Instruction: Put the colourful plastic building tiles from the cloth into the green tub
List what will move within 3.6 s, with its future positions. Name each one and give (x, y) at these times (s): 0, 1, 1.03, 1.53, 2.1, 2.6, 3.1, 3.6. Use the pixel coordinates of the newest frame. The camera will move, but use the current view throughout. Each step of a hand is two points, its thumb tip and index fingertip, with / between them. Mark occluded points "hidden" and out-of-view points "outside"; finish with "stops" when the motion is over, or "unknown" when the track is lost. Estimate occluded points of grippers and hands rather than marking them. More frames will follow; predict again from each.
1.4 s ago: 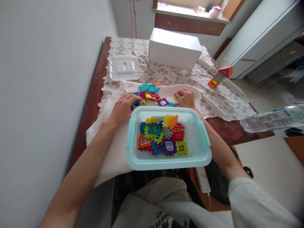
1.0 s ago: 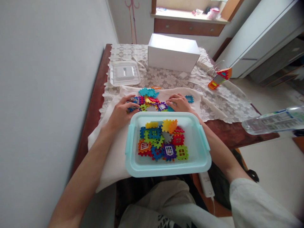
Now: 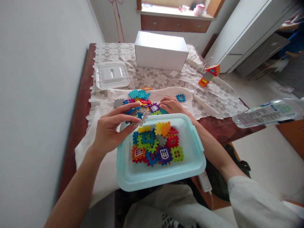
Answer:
bunch of blue and grey tiles: (138, 115) (144, 135) stops
purple tile with white window: (154, 108) (155, 107) (156, 107) (160, 100) (166, 94) stops
left hand: (137, 125)/(140, 121) (120, 110)/(121, 112) (122, 110)/(123, 108) (130, 113)/(129, 108) (129, 112)/(127, 108) (127, 110)/(122, 98) (124, 112)/(123, 104) (127, 113)/(121, 107)
right hand: (159, 106)/(159, 109) (158, 110)/(157, 108) (158, 110)/(157, 107) (162, 102)/(163, 100) (169, 95)/(170, 93) (168, 97)/(168, 95) stops

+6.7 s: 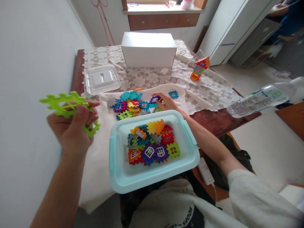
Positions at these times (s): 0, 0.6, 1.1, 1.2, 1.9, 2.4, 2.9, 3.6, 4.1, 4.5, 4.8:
purple tile with white window: (155, 99) (154, 101) (156, 98) (155, 99) (148, 105) (161, 132) (164, 153) stops
pair of lime green window tiles: (71, 110) (144, 141) stops
blue window tile: hidden hidden hidden hidden (133, 114) (123, 109) (126, 131) (145, 147) stops
plain grey tile: hidden hidden hidden hidden hidden hidden (145, 111) (147, 110) (168, 141) stops
left hand: (90, 105)/(98, 108) (113, 111)/(122, 107) (130, 116)/(130, 113) (130, 117)/(130, 111) (128, 115)/(125, 109) (123, 111)/(118, 105) (119, 123)/(121, 122) (124, 127)/(131, 118) (122, 126)/(128, 121) stops
right hand: (157, 102)/(152, 96) (154, 101)/(152, 100) (154, 99)/(155, 95) (154, 100)/(155, 97) (148, 105)/(150, 102) (169, 113)/(164, 108) (148, 109)/(148, 101) (148, 109)/(151, 108) (171, 95)/(159, 105) unknown

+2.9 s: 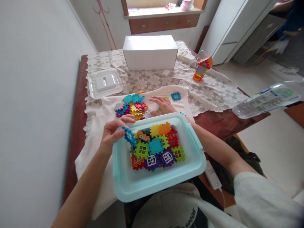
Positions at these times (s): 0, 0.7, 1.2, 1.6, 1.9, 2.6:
blue window tile: (129, 136) (148, 152) stops
plain grey tile: (148, 115) (150, 114) (172, 146) stops
lime green window tile: (159, 111) (159, 111) (159, 111) (160, 111) (161, 110) (168, 110)
left hand: (122, 128)/(124, 127) (127, 132)/(133, 122) (125, 131)/(131, 126) stops
right hand: (151, 112)/(150, 104) (151, 112)/(153, 111) (174, 98)/(162, 108) unknown

